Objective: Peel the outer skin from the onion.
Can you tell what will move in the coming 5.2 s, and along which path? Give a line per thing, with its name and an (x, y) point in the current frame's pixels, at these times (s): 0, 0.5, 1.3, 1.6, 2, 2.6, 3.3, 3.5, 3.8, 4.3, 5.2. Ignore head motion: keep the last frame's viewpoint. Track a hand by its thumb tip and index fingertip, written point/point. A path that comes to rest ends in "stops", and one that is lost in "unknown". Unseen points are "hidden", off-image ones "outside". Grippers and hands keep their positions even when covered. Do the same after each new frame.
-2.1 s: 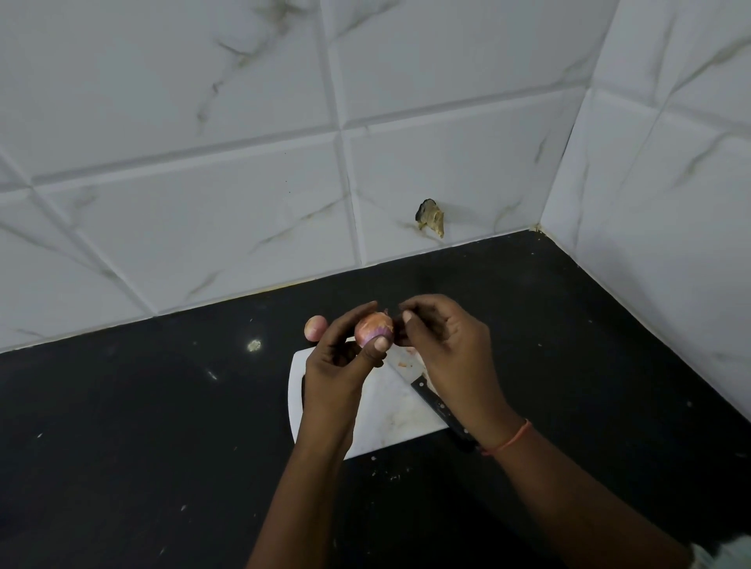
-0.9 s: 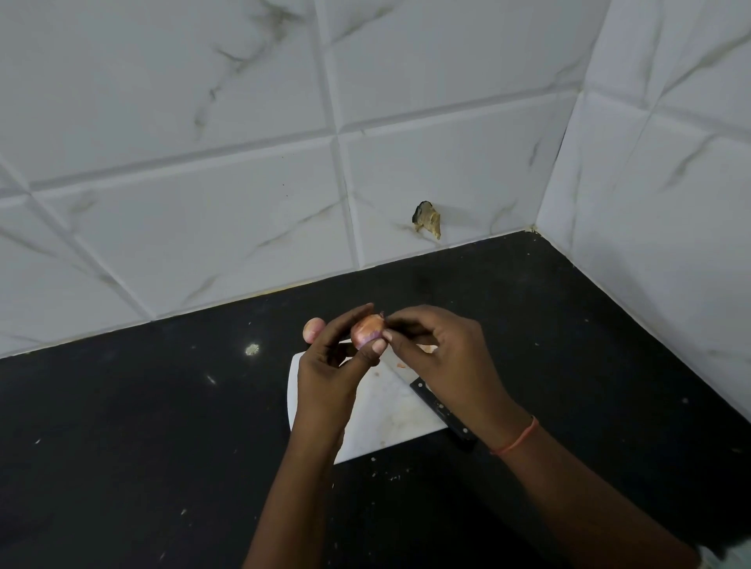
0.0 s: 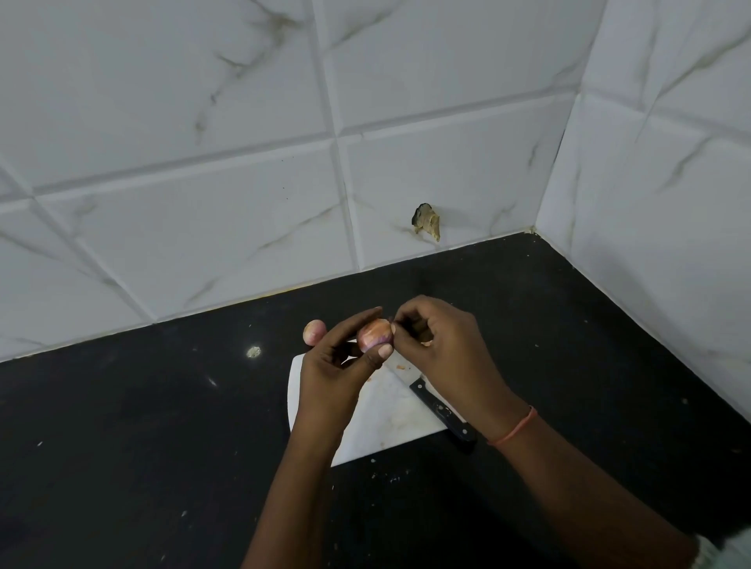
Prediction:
left hand: (389, 347)/(376, 312) (389, 342)/(373, 307) (386, 345)/(369, 315) (391, 346)/(372, 316) (373, 335)/(373, 313) (365, 330)/(366, 318) (373, 328)/(367, 320) stops
right hand: (394, 329)/(394, 322) (391, 326)/(391, 319) (404, 320)/(398, 306) (389, 328)/(389, 320) (399, 320)/(397, 315) (421, 321)/(414, 310) (379, 339)/(383, 318) (382, 337)/(382, 318) (385, 332)/(385, 315) (383, 331)/(383, 321) (384, 333)/(384, 321)

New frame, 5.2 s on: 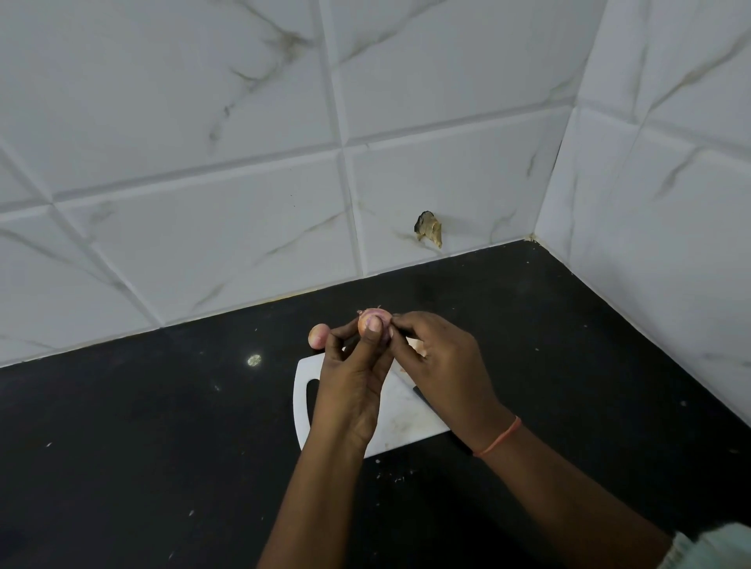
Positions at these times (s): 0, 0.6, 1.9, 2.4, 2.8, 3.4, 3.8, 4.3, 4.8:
left hand: (379, 323)/(375, 321) (376, 324)/(377, 323) (371, 329)/(369, 316) (371, 324)/(380, 320) (369, 328)/(370, 322) (373, 330)/(375, 325) (349, 320)/(371, 327) (372, 330)/(370, 326) (357, 325)/(381, 326)
right hand: (390, 332)/(390, 321) (398, 322)/(403, 318) (426, 318)/(415, 317) (393, 324)/(393, 317) (385, 332)/(386, 327) (389, 330)/(387, 325) (411, 320)/(410, 315) (386, 327)/(386, 325) (417, 311)/(414, 306)

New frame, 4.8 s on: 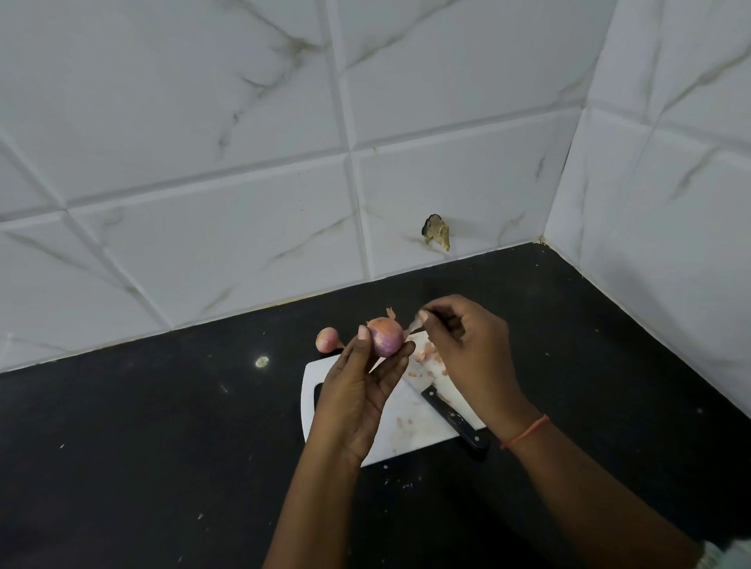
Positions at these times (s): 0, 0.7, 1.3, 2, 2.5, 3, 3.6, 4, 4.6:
left hand: (365, 330)/(389, 331) (361, 334)/(378, 329) (358, 322)/(387, 326) (358, 322)/(398, 335) (352, 323)/(409, 347) (369, 330)/(399, 322) (380, 333)/(391, 327) (360, 330)/(396, 333) (350, 323)/(375, 326)
right hand: (426, 316)/(422, 312) (433, 307)/(426, 303) (389, 347)/(383, 322) (401, 329)/(399, 327) (388, 342)/(386, 319) (412, 325)/(406, 317) (397, 332)/(398, 329) (412, 332)/(405, 324) (414, 329)/(419, 319)

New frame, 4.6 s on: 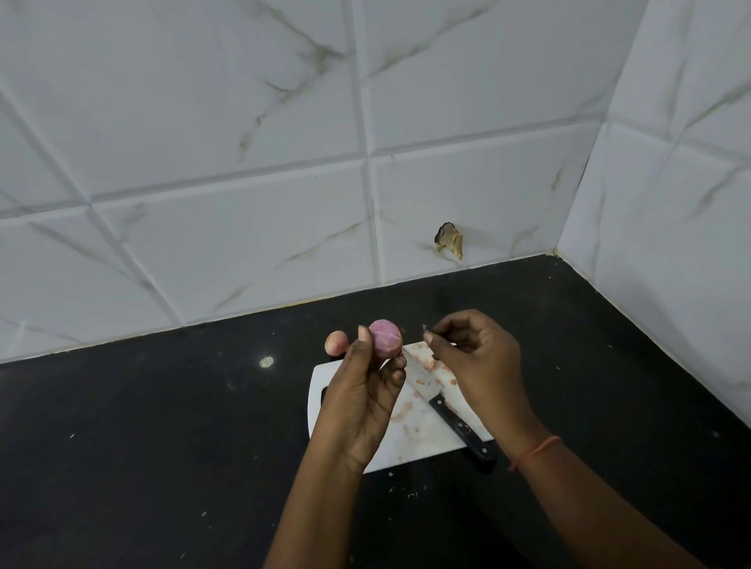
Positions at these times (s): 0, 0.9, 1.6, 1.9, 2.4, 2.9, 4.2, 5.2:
left hand: (363, 327)/(387, 332) (409, 338)/(389, 337) (373, 335)/(412, 343) (361, 334)/(400, 337) (366, 337)/(386, 339) (377, 341)/(393, 343) (358, 337)/(384, 347) (382, 348)/(382, 323)
right hand: (426, 337)/(432, 327) (403, 348)/(401, 338) (423, 334)/(429, 332) (434, 323)/(432, 315) (406, 345)/(403, 339) (399, 350)/(399, 349) (399, 347)/(397, 339) (395, 348)/(398, 325)

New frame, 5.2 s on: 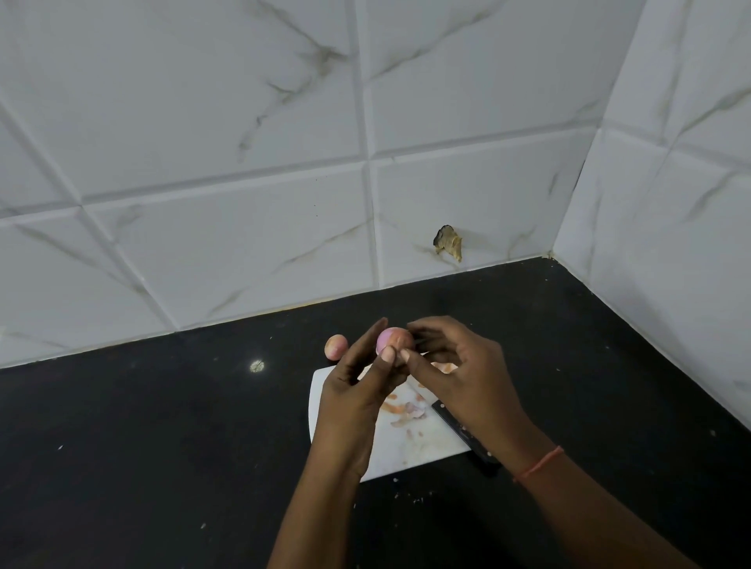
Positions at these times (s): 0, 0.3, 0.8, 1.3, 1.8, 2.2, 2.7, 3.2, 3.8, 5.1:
left hand: (391, 352)/(388, 326) (400, 358)/(392, 327) (409, 365)/(393, 333) (414, 366)/(395, 334) (415, 364)/(395, 331) (417, 363)/(395, 330) (418, 362)/(393, 329) (417, 352)/(393, 321) (416, 358)/(391, 326) (376, 312)/(414, 344)
right hand: (404, 353)/(406, 329) (418, 346)/(415, 337) (412, 355)/(413, 341) (413, 358)/(417, 344) (414, 352)/(416, 339) (420, 347)/(418, 337) (413, 354)/(418, 340) (423, 338)/(424, 334) (423, 340)/(425, 328) (416, 345)/(406, 343)

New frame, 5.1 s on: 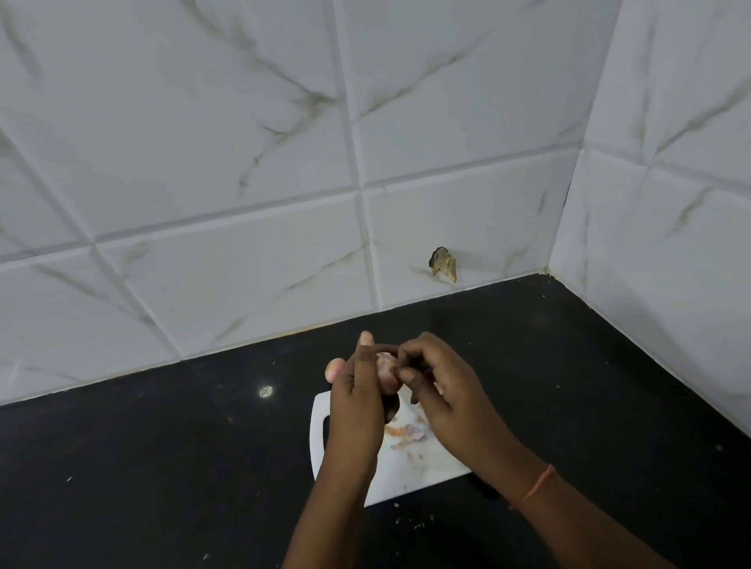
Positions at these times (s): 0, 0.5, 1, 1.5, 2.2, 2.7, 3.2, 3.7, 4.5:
larger red onion: (386, 372) (386, 374) (388, 368) (372, 362) (376, 364) (378, 360) (379, 364) (384, 369) (360, 366)
left hand: (365, 337)/(405, 365) (366, 335)/(406, 361) (367, 329)/(392, 376) (344, 329)/(390, 349) (349, 330)/(399, 349) (367, 354)/(387, 338) (384, 379)/(390, 346) (381, 362)/(389, 349) (344, 362)/(367, 342)
right hand: (403, 367)/(395, 365) (403, 371)/(395, 360) (401, 370)/(391, 352) (397, 362)/(394, 349) (388, 370)/(388, 356) (393, 369)/(391, 342) (390, 383)/(394, 371) (400, 361)/(397, 357) (427, 352)/(424, 346)

